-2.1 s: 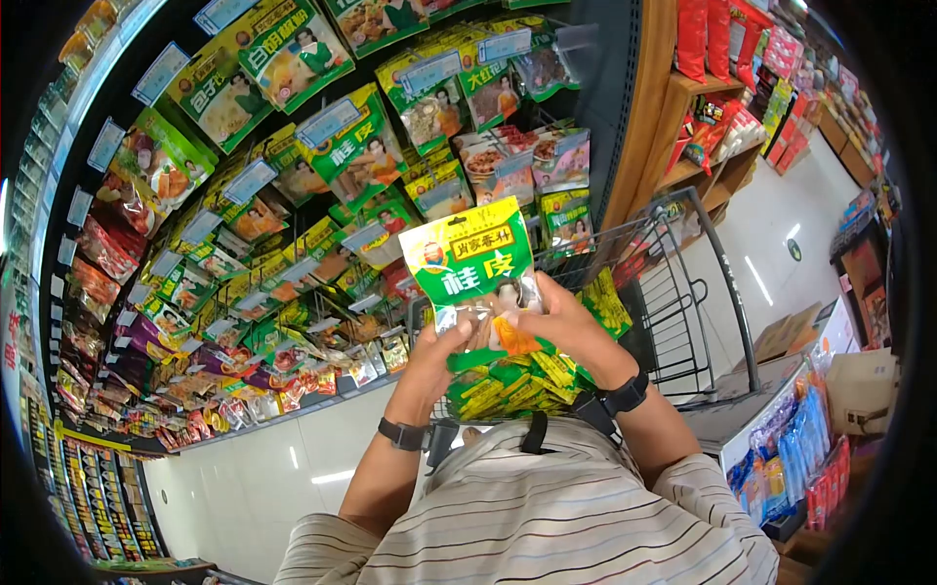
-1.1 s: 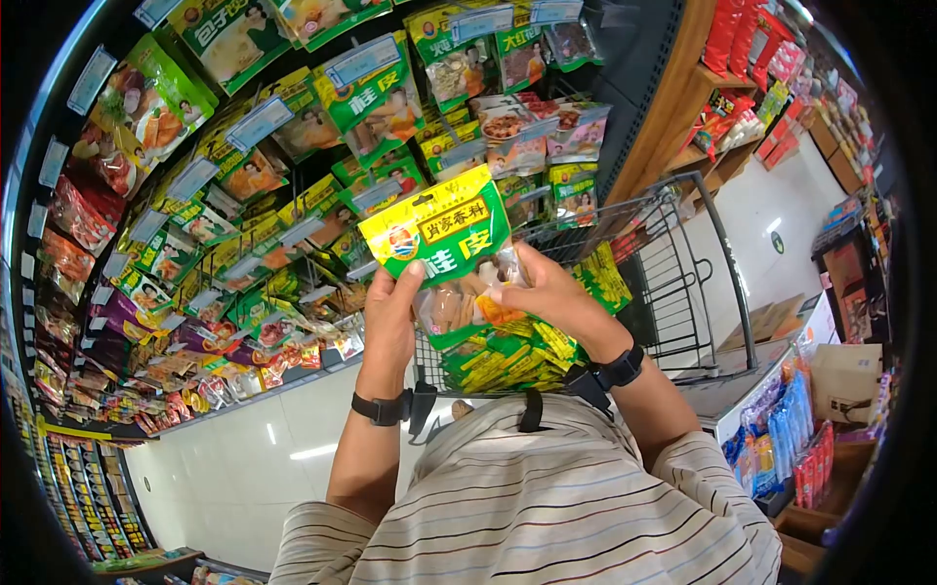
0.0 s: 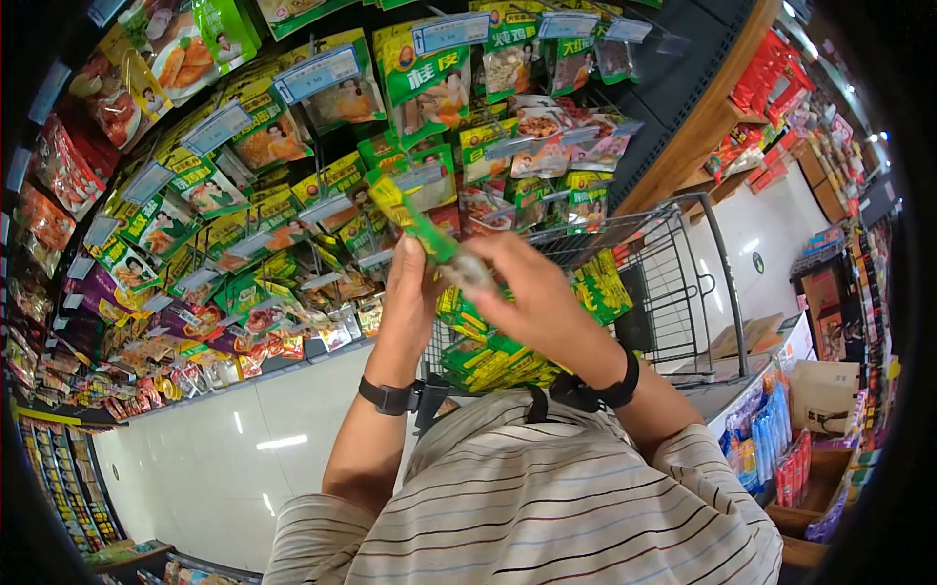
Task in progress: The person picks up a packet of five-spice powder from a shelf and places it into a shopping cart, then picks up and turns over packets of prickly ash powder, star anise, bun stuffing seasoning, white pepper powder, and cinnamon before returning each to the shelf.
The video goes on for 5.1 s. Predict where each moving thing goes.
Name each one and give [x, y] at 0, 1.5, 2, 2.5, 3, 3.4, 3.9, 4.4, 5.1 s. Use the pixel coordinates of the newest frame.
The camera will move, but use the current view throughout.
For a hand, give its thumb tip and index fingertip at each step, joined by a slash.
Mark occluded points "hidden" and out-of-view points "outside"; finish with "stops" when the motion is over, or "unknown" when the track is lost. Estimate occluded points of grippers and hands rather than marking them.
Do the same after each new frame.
green and yellow cinnamon packet: [429, 234] [431, 262] [447, 228] [469, 196] [425, 179] [420, 162] [449, 109] [452, 98] [432, 70]
blue cinnamon price tag holder: [451, 32] [451, 32] [451, 32] [451, 32] [451, 32] [456, 28] [452, 6] [454, 10] [455, 32]
left hand: [409, 240]/[434, 227] [423, 246]/[479, 229] [419, 210]/[430, 203] [408, 187]/[419, 173] [386, 172]/[391, 159] [380, 152]/[391, 143] [408, 94]/[420, 87] [413, 85]/[423, 78] [390, 56]/[390, 62]
right hand: [475, 300]/[471, 246] [479, 355]/[461, 329] [476, 311]/[468, 239] [499, 213]/[477, 201] [507, 38]/[495, 38] [507, 10]/[491, 2] outside outside [536, 55]/[513, 54]

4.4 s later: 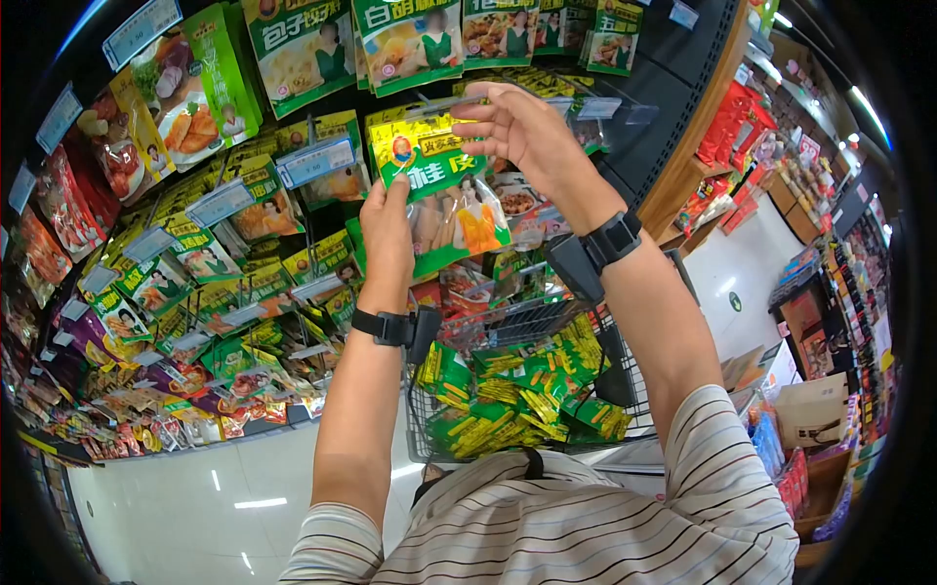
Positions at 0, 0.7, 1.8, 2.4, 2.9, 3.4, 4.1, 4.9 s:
green and yellow cinnamon packet: [439, 190] [418, 153] [420, 136] stops
blue cinnamon price tag holder: [444, 105] [442, 124] stops
left hand: [403, 175]/[411, 167] [379, 137]/[379, 142] [402, 201]/[392, 197] [453, 409]/[451, 410] [459, 427]/[449, 427] [477, 431]/[472, 423] [489, 419]/[496, 417] [482, 416]/[482, 415]
right hand: [498, 91]/[471, 91] [515, 148]/[494, 145] [557, 319]/[533, 316] [562, 364]/[550, 367] [554, 403]/[548, 407] [564, 418]/[561, 419] [579, 419]/[575, 421] [573, 420]/[571, 422]

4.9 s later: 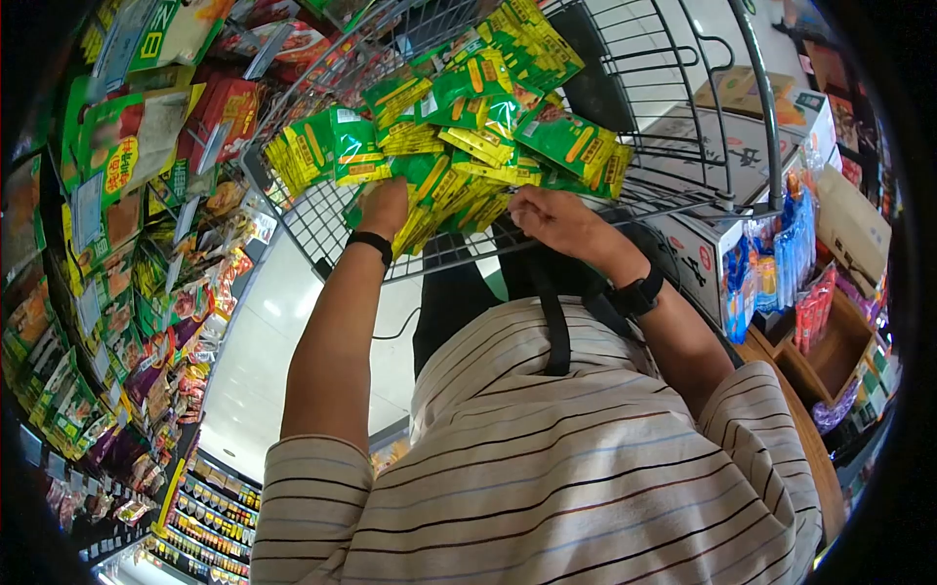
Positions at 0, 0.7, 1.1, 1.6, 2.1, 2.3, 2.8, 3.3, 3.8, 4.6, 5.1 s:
green and yellow white pepper powder packet: [366, 209] [337, 247] [328, 345] [262, 384] [202, 426] [179, 496] outside hidden hidden hidden hidden
left hand: [398, 193]/[400, 186] [341, 220]/[335, 212] [306, 291]/[318, 271] [203, 358]/[222, 320] [232, 390]/[214, 344] [205, 429]/[185, 381] [141, 512]/[118, 470] unknown
right hand: [518, 215]/[518, 212] [479, 228]/[478, 214] [364, 307]/[352, 274] [295, 319]/[278, 294] [233, 381]/[211, 335] [201, 470]/[175, 412] [137, 573]/[116, 517] unknown

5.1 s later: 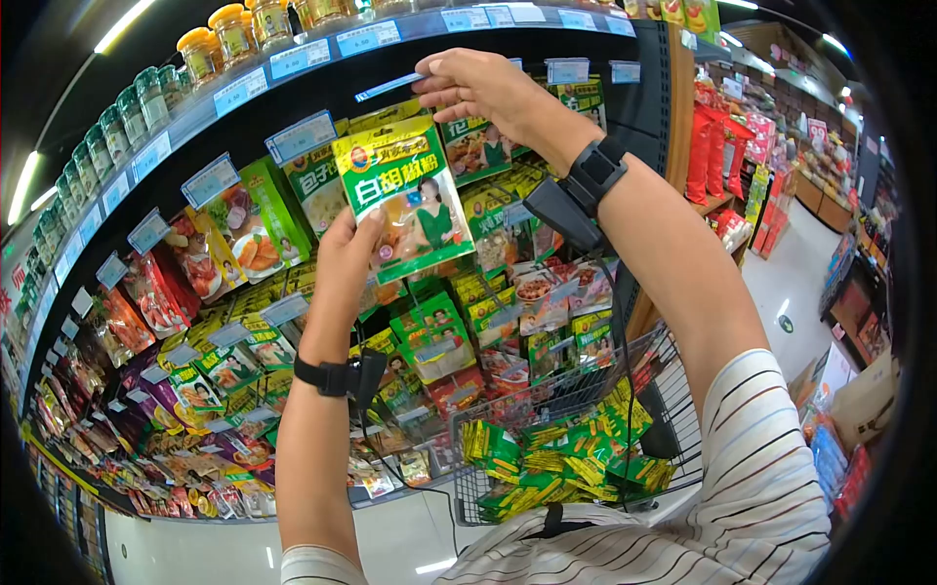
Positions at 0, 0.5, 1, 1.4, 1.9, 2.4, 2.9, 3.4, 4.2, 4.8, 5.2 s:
green and yellow white pepper powder packet: [403, 200] [413, 166] [407, 165] [413, 158] [421, 157] [412, 149] [415, 153] [424, 157] hidden hidden hidden
left hand: [379, 212]/[389, 210] [392, 176]/[399, 176] [388, 179]/[385, 193] [399, 179]/[389, 160] [423, 173]/[427, 143] [410, 160]/[414, 134] [412, 151]/[416, 120] [446, 210]/[443, 182] [467, 484]/[467, 493] [496, 464]/[493, 468] [490, 470]/[488, 475]
right hand: [435, 64]/[421, 72] [435, 64]/[421, 74] [450, 95]/[439, 93] [514, 212]/[490, 202] [583, 295]/[560, 282] [590, 316]/[566, 304] [581, 339]/[557, 328] [571, 359]/[550, 349] [544, 421]/[533, 423] [574, 440]/[568, 446] [590, 444]/[584, 451]

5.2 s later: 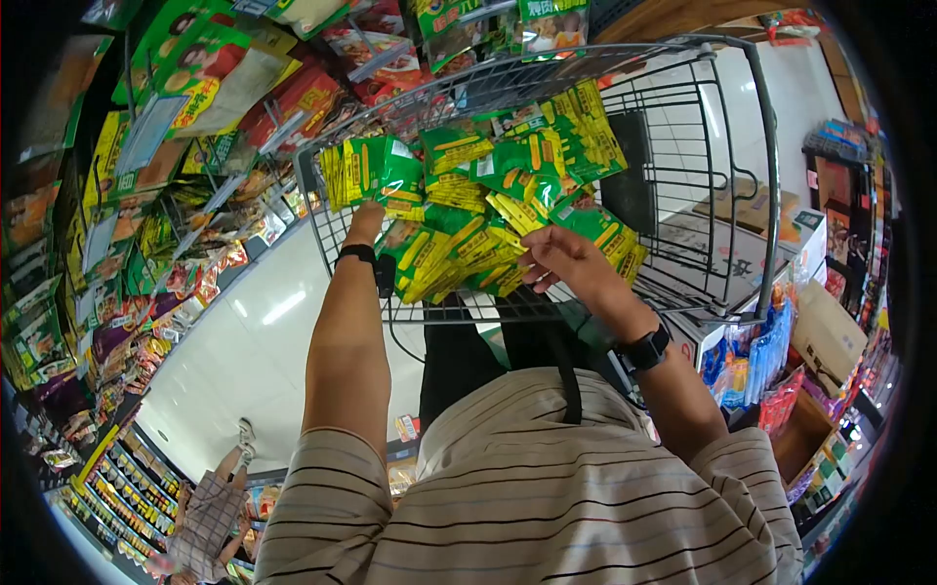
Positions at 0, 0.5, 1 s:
green and yellow star anise packet: [398, 209] [425, 216] [312, 401]
left hand: [381, 206]/[381, 210] [384, 211]/[395, 202] [137, 451]/[123, 358]
right hand: [537, 244]/[525, 246] [499, 269]/[497, 230] [353, 382]/[338, 285]

